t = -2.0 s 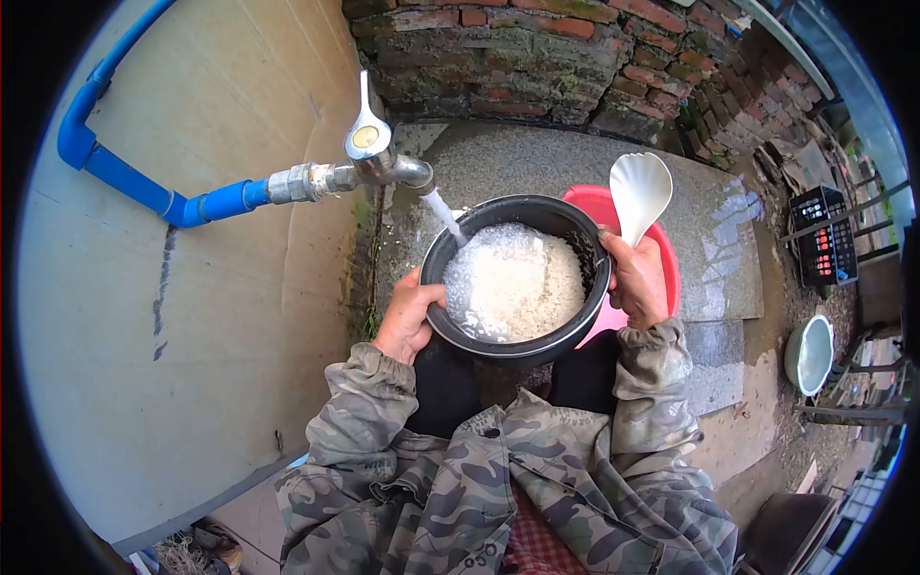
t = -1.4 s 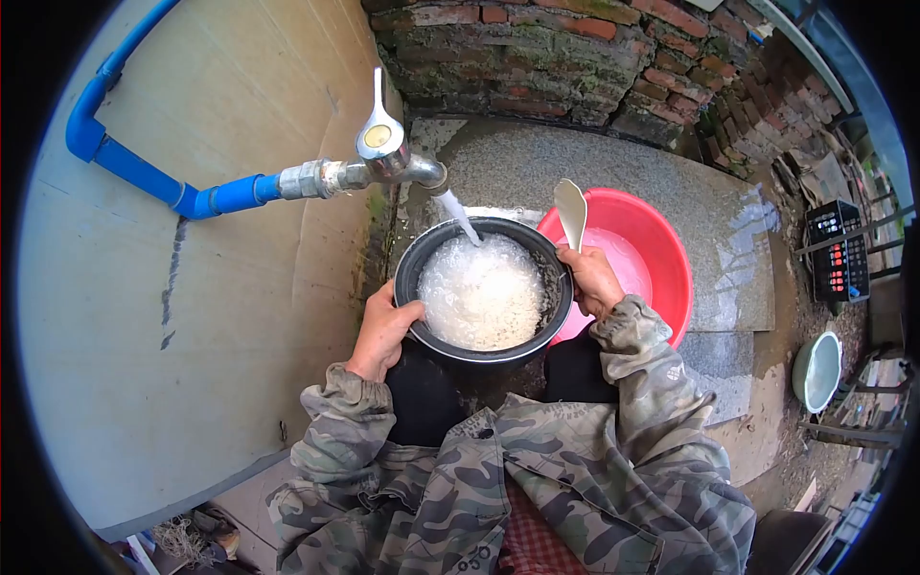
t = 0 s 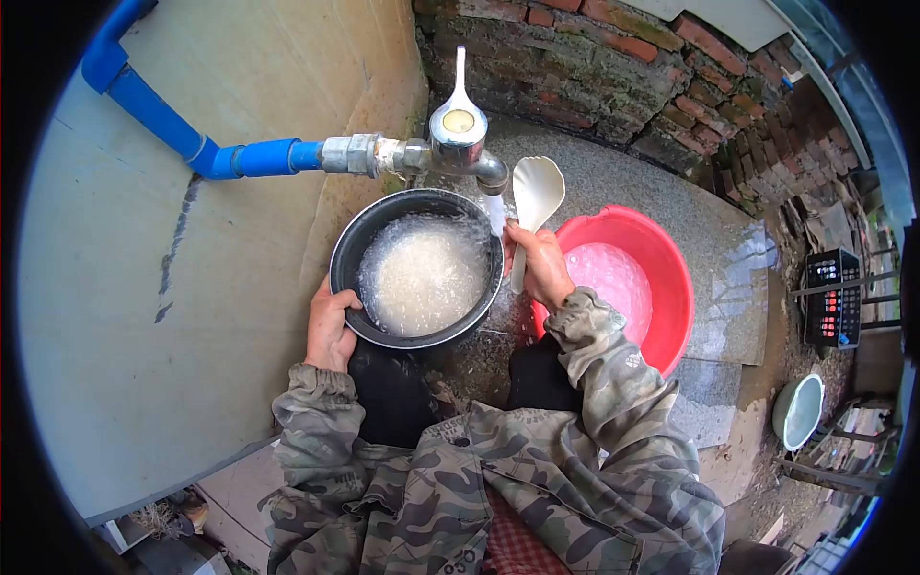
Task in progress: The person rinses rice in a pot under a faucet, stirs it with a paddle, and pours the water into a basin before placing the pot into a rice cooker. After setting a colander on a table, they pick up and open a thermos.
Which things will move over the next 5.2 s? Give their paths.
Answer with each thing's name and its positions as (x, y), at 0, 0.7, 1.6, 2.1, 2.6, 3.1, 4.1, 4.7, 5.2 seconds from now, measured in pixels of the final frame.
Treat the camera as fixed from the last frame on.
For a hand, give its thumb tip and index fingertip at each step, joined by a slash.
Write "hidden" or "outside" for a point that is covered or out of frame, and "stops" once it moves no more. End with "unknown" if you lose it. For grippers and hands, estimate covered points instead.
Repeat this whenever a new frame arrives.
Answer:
dark metal rice pot: (417, 269) (476, 246) (507, 255) (505, 259) (523, 295) (519, 294) (541, 304) (532, 304) (530, 303)
white rice paddle: (533, 204) (604, 209) (632, 223) (633, 223) (663, 264) (375, 93) (560, 263) (527, 246) (537, 340)
chrome faucet lever handle: (459, 102) (459, 102) (459, 102) (459, 102) (459, 102) (456, 126) (495, 123) stops
left hand: (358, 303)/(359, 260) (418, 272)/(413, 227) (445, 275)/(448, 229) (444, 280)/(446, 235) (449, 307)/(459, 265) (445, 306)/(456, 265) (483, 300)/(494, 259) (475, 300)/(487, 260) (477, 298)/(485, 256)
right hand: (510, 221)/(497, 232) (572, 218)/(556, 211) (602, 237)/(590, 228) (603, 236)/(589, 231) (636, 281)/(617, 277) (460, 96)/(463, 86) (580, 303)/(581, 301) (567, 266)/(567, 259) (550, 349)/(562, 356)

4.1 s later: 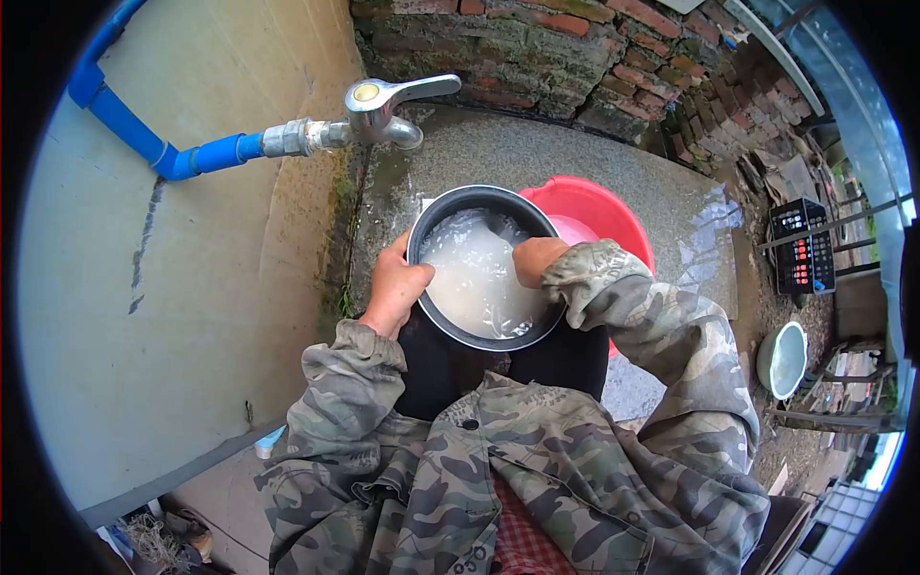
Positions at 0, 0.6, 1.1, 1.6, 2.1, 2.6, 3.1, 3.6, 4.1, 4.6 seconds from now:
white rice paddle: (505, 230) (467, 216) (488, 305) (463, 231) (483, 273) (548, 219) (557, 222) (558, 238) stops
left hand: (428, 270)/(436, 230) (421, 271)/(429, 233) (422, 268)/(427, 229) (423, 269)/(431, 231) (419, 270)/(426, 232) (419, 270)/(425, 231) (424, 266)/(427, 225) (446, 266)/(439, 224) (463, 266)/(460, 219) (476, 268)/(475, 217)
right hand: (529, 266)/(530, 265) (509, 229)/(508, 223) (502, 312)/(516, 317) (497, 238)/(497, 231) (534, 289)/(530, 284) (560, 238)/(548, 250) (556, 237)/(544, 246) (556, 254)/(545, 256) (545, 258)/(542, 262) (558, 257)/(547, 262)

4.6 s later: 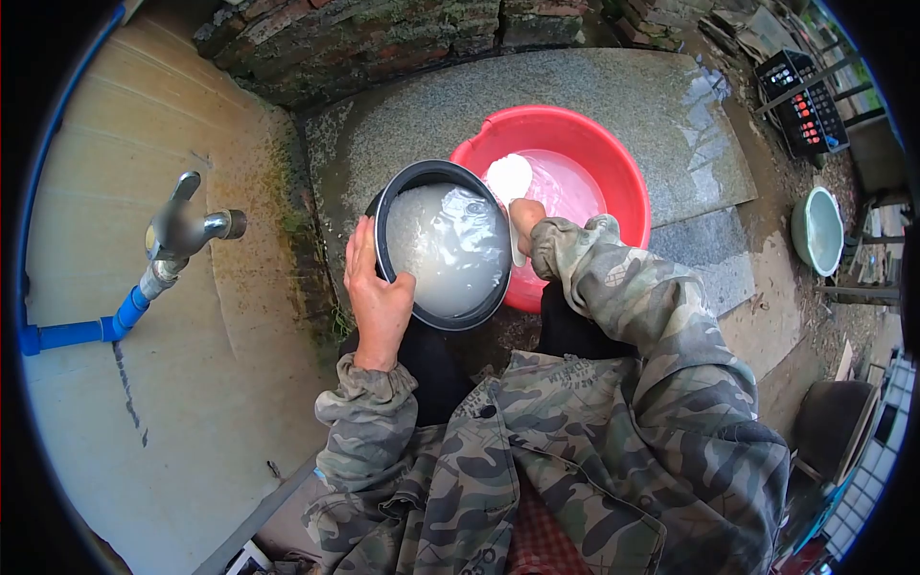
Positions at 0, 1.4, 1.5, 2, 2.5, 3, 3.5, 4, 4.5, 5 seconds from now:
dark metal rice pot: (441, 244) (444, 237) (442, 239) (447, 237) (448, 236) (449, 235) (447, 236) (433, 237) (356, 263) (358, 286)
white rice paddle: (509, 188) (511, 184) (510, 184) (509, 184) (510, 183) (509, 182) (507, 181) (498, 182) (427, 144) (358, 92)
left hand: (398, 272)/(372, 221) (423, 269)/(401, 205) unknown
right hand: (514, 204)/(506, 212) (497, 218)/(500, 223) (504, 202)/(500, 209) (508, 228)/(510, 224) (509, 232)/(511, 228) (510, 238)/(509, 227) (509, 236)/(506, 224) (498, 236)/(499, 226) (436, 169)/(432, 183) (371, 119)/(366, 136)

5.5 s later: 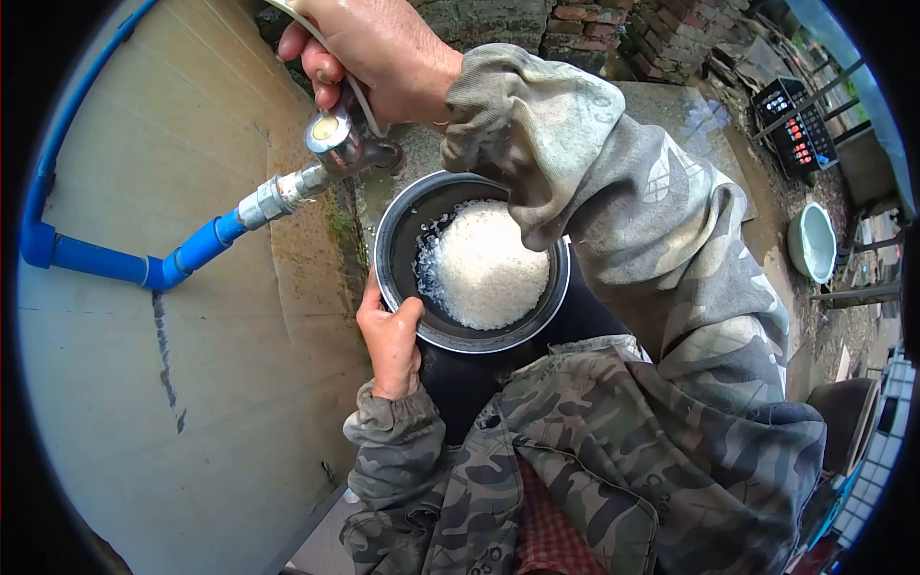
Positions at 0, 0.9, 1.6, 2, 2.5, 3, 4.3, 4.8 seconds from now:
dark metal rice pot: (471, 262) (479, 254) (472, 259) (449, 270) (417, 279) (409, 255) (422, 251) (460, 260)
white rice paddle: (319, 34) (307, 6) (517, 150) (488, 161) (453, 160) (437, 118) (484, 133) (538, 152)
left hand: (416, 303)/(402, 259) (421, 295)/(409, 255) (416, 299)/(404, 258) (396, 314)/(383, 278) (371, 330)/(356, 297) (373, 317)/(340, 282) (375, 305)/(345, 269) (399, 300)/(381, 255)
right hand: (298, 13)/(282, 58) (330, 17)/(332, 69) (531, 167)/(528, 192) (503, 177)/(503, 201) (465, 176)/(465, 201) (455, 137)/(455, 162) (492, 148)/(491, 172) (552, 170)/(552, 197)

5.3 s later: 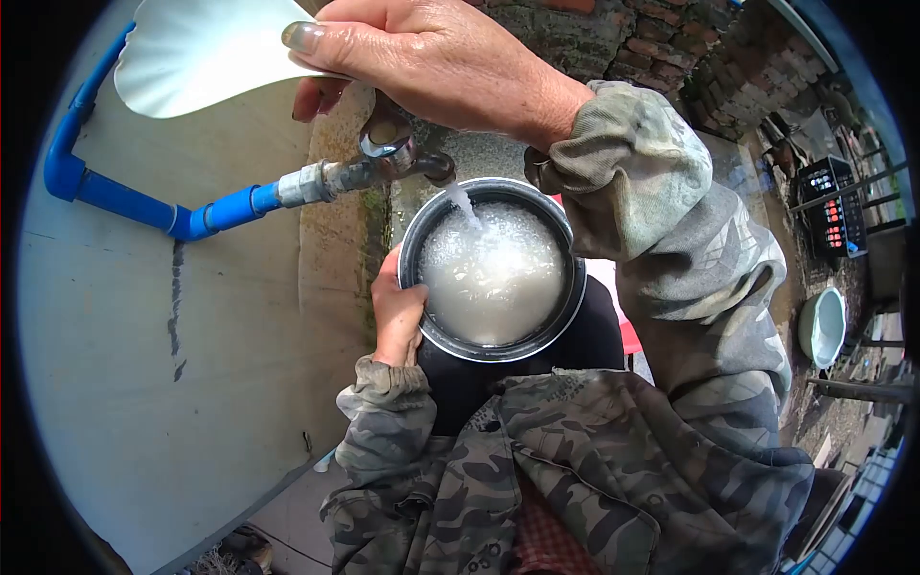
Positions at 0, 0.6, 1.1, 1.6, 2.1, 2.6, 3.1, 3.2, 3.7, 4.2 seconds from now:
dark metal rice pot: (492, 269) (504, 271) (507, 275) (496, 277) (497, 279) (502, 281) (498, 279) (499, 278) (496, 274) (513, 260)
white rice paddle: (230, 55) (582, 64) (511, 237) (498, 289) (502, 276) (533, 255) (577, 208) (578, 207) (585, 223) (586, 234)
chrome faucet lever handle: (382, 118) (421, 120) stops
left hand: (425, 289)/(418, 243) (437, 284)/(428, 241) (441, 292)/(434, 244) (428, 299)/(422, 252) (428, 300)/(421, 248) (432, 305)/(425, 250) (429, 301)/(422, 252) (430, 300)/(420, 251) (442, 298)/(432, 248) (472, 275)/(467, 224)
right hand: (324, 7)/(325, 63) (626, 102)/(605, 145) (557, 257)/(550, 247) (533, 284)/(524, 285) (553, 286)/(544, 280) (591, 259)/(569, 241) (578, 249)/(579, 244) (578, 246)/(578, 243) (570, 245)/(561, 247) (571, 248)/(565, 252)

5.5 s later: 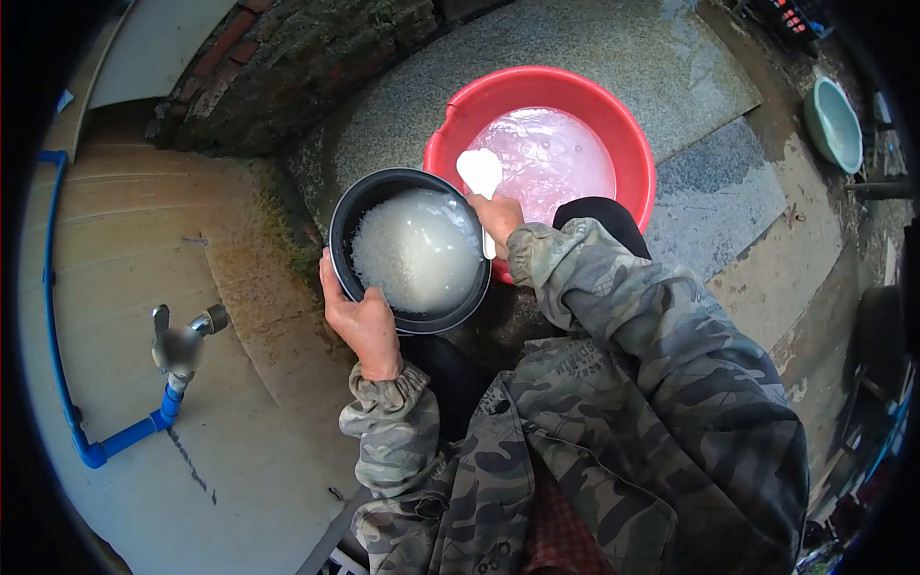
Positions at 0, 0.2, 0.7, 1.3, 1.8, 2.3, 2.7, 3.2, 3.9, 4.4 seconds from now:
dark metal rice pot: (410, 252) (413, 249) (412, 248) (412, 248) (412, 244) (412, 243) (420, 240) (414, 242) (420, 241) (369, 272)
white rice paddle: (480, 180) (481, 181) (480, 182) (481, 184) (480, 185) (480, 188) (479, 188) (476, 190) (473, 190) (434, 187)
left hand: (371, 290)/(337, 246) (372, 288)/(338, 246) (374, 287)/(338, 242) (375, 285)/(341, 239) (379, 281)/(348, 234) (383, 276)/(352, 230) unknown
right hand: (471, 197)/(469, 205) (472, 198)/(471, 208) (470, 199)/(471, 209) (470, 202)/(473, 212) (470, 203)/(473, 215) (469, 203)/(475, 214) (469, 205)/(475, 215) (467, 208)/(475, 216) (463, 209)/(467, 219) (430, 213)/(433, 224)

